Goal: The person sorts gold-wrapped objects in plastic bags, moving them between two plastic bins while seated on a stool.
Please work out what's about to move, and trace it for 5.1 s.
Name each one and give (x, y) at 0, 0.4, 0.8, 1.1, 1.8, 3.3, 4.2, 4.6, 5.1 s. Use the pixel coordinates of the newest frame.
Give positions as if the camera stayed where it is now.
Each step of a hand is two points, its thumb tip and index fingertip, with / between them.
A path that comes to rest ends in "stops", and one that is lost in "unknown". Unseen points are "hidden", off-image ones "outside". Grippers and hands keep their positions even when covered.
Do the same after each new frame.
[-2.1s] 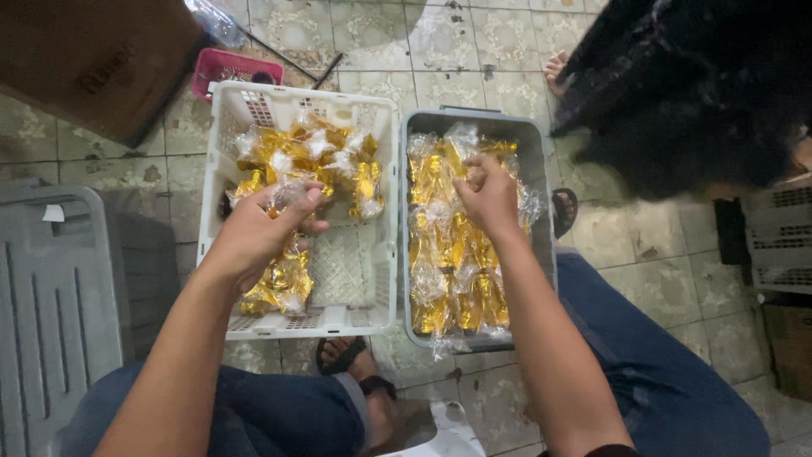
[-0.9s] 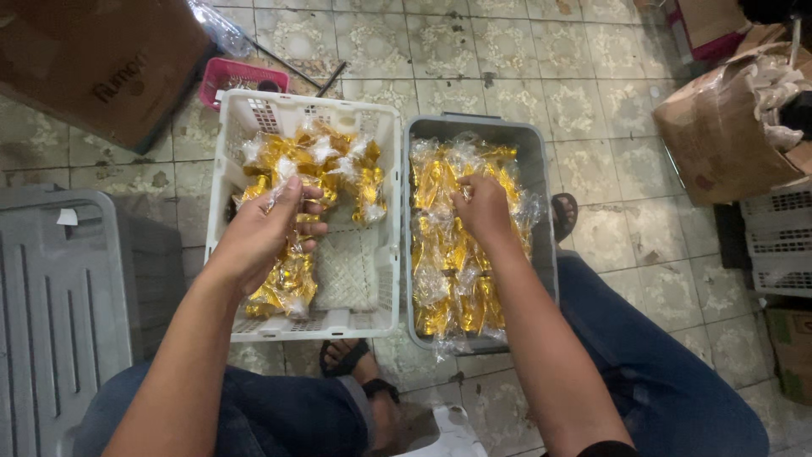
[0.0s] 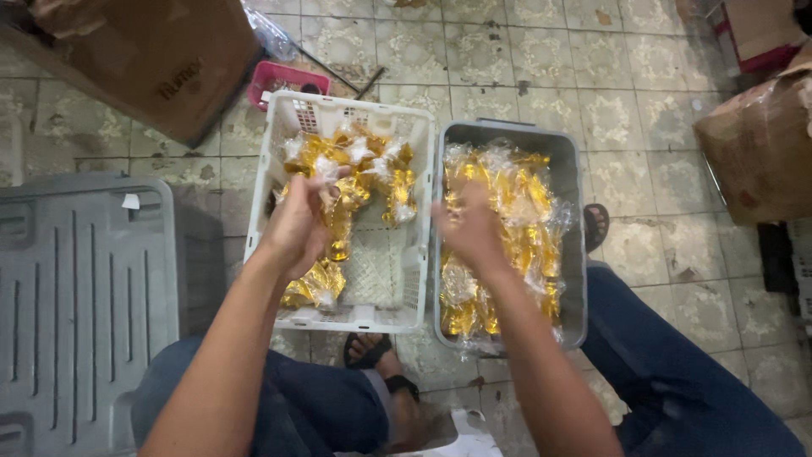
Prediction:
gold winged figurine in plastic bag: (335, 213) (339, 213) (366, 222) (373, 233) (394, 239) (528, 188) (547, 200) stops
left hand: (320, 172)/(349, 181) (334, 180)/(334, 170) (322, 169)/(327, 169) (317, 167)/(323, 180) (406, 276)/(407, 233) (343, 265)/(336, 243) (341, 257)/(322, 245) (349, 278)/(326, 254) (335, 271)/(325, 267)
right hand: (428, 212)/(434, 187) (346, 246)/(354, 224) (386, 245)/(385, 233) (400, 242)/(388, 235) (402, 238)/(410, 211) (515, 195)/(521, 176) (570, 342)/(551, 290) (582, 345)/(562, 305) (573, 344)/(548, 297)

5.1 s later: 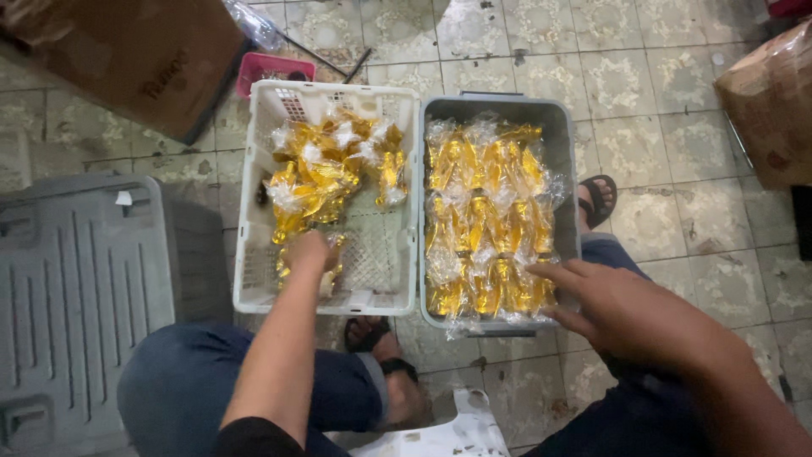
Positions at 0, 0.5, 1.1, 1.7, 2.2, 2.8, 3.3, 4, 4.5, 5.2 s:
bunch of bagged gold figurines: (312, 264) (364, 235) (413, 322) (420, 331) (437, 342) (452, 351) (460, 345) (432, 300) (426, 305) (422, 291)
left hand: (329, 256)/(320, 253) (338, 214)/(344, 211) (403, 300)/(387, 263) (410, 320)/(428, 262) (394, 336)/(433, 311) (438, 365)/(445, 317) (418, 335)/(434, 306) (411, 272)/(413, 265) (433, 325)/(423, 288) (420, 319)/(412, 269)
right hand: (550, 317)/(526, 270) (517, 311)/(500, 266) (390, 342)/(401, 308) (414, 344)/(429, 333) (416, 348)/(436, 344) (435, 347)/(448, 362) (432, 332)/(470, 341) (424, 265)/(444, 281) (408, 310)/(417, 276) (422, 305)/(429, 272)

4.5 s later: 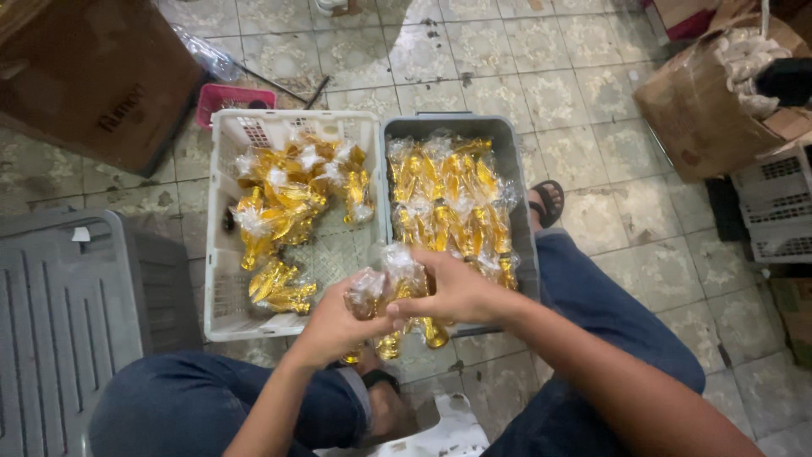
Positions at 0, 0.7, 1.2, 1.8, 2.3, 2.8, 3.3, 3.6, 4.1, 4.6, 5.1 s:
bunch of bagged gold figurines: (396, 305) (392, 293) (390, 287) (386, 294) (385, 294) (383, 298) (357, 290) (347, 281) (345, 271) (339, 269) (338, 263)
gold winged figurine in plastic bag: hidden hidden hidden hidden hidden (414, 268) (505, 183) (513, 172) (517, 156) (501, 150) (474, 170)
left hand: (404, 324)/(392, 292) (392, 321)/(380, 276) (353, 312)/(344, 268) (373, 285)/(371, 281) (402, 322)/(382, 277) (393, 325)/(387, 288) (366, 307)/(358, 279) (361, 295)/(342, 277) (354, 284)/(334, 269) (345, 285)/(326, 266) (355, 278)/(327, 251)
right hand: (379, 310)/(385, 279) (392, 305)/(396, 276) (424, 300)/(413, 287) (378, 279)/(402, 263) (395, 287)/(413, 251) (421, 254)/(407, 258) (510, 183)/(508, 178) (516, 204)/(507, 167) (537, 150)/(523, 141) (507, 170)/(513, 158) (475, 182)/(485, 183)

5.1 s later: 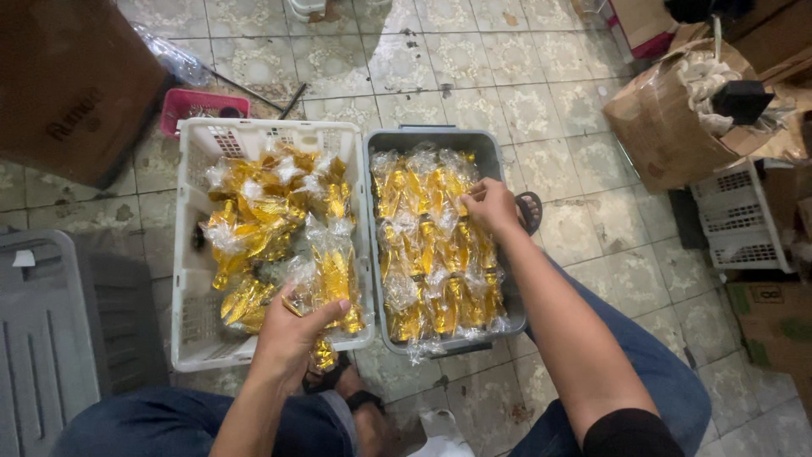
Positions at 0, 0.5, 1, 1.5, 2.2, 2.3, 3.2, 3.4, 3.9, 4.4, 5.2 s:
bunch of bagged gold figurines: (326, 286) (328, 286) (330, 288) (331, 287) (297, 277) (302, 276) (298, 283) (294, 278) (302, 274) (304, 274) (321, 287)
gold winged figurine in plastic bag: hidden hidden hidden hidden (384, 246) (379, 240) (349, 301) (373, 263) (489, 178) (478, 187) (468, 184)
left hand: (345, 302)/(313, 271) (348, 303)/(310, 273) (349, 304)/(320, 271) (342, 309)/(318, 285) (324, 275)/(303, 265) (325, 276)/(315, 274) (326, 273)/(303, 269) (325, 272)/(303, 272) (329, 271)/(308, 279) (329, 271)/(308, 283) (313, 283)/(311, 285)
right hand: (462, 196)/(471, 196) (454, 198)/(464, 204) (468, 222)/(473, 228) (449, 212)/(449, 207) (370, 258)/(364, 254) (358, 249)/(365, 264) (329, 305)/(340, 271) (369, 260)/(369, 238) (492, 179)/(495, 163) (473, 187)/(484, 181) (451, 169)/(453, 159)

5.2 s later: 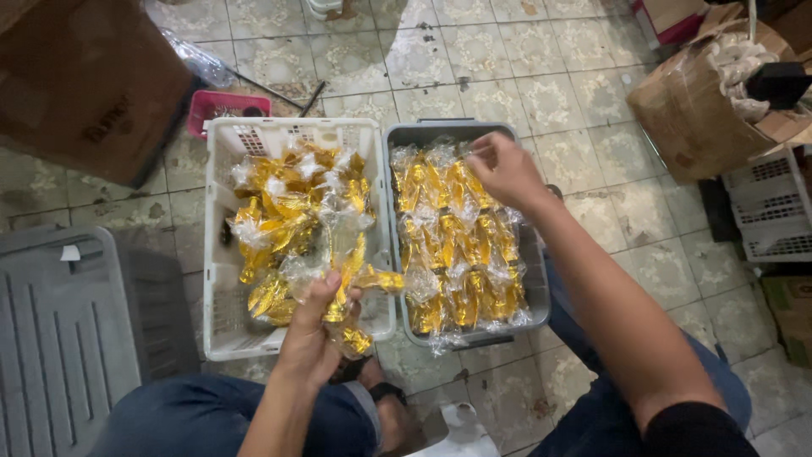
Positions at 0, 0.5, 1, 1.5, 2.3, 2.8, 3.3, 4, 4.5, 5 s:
bunch of bagged gold figurines: (343, 282) (325, 290) (314, 277) (318, 274) (319, 273) (323, 272) (324, 272) (325, 271) (326, 271) (312, 275)
gold winged figurine in plastic bag: (378, 279) (358, 273) (441, 122) (424, 141) (404, 153) (404, 153) (405, 153) stops
left hand: (335, 278)/(332, 280) (316, 274)/(332, 266) (313, 269)/(305, 254) (316, 270)/(308, 256) (316, 275)/(307, 265) (321, 276)/(313, 263) (323, 275)/(313, 264) (323, 274)/(312, 265) (323, 275)/(314, 259) (302, 267)/(313, 260)
right hand: (469, 165)/(470, 155) (363, 280)/(350, 272) (448, 142)/(457, 126) (429, 134)/(433, 139) (412, 151)/(409, 149) (414, 153)/(409, 150) (417, 157)/(414, 154) (412, 202)/(415, 171) (417, 210)/(415, 188) (353, 218)/(351, 210)

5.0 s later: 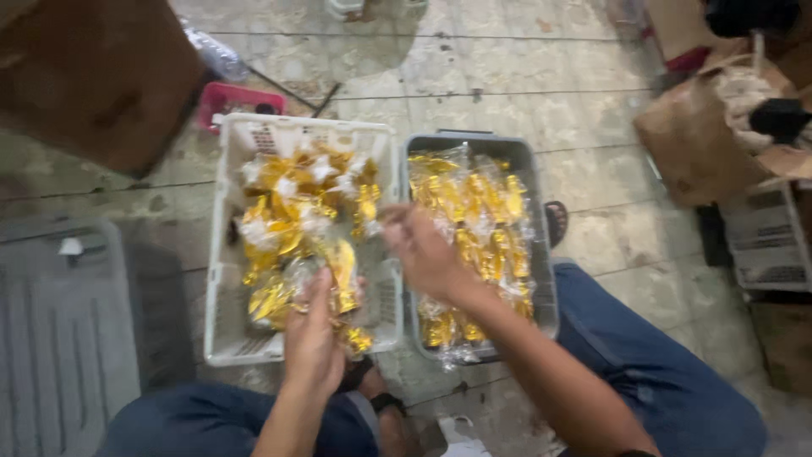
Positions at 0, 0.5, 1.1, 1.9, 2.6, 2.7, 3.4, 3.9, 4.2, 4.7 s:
bunch of bagged gold figurines: (335, 282) (334, 288) (345, 305) stops
gold winged figurine in plastic bag: hidden (359, 250) (490, 149) (483, 158) (496, 155) (495, 155) (486, 156) stops
left hand: (326, 273)/(336, 266) (342, 272)/(341, 264) (355, 273)/(360, 264) stops
right hand: (383, 226)/(378, 217) (378, 281)/(356, 255) (504, 159)/(502, 152) (473, 161)/(474, 158) (444, 158)/(442, 158) (444, 161)/(444, 166) (480, 170)/(476, 162) (467, 172)/(478, 164) (466, 173)/(479, 164) (481, 166)/(489, 149)

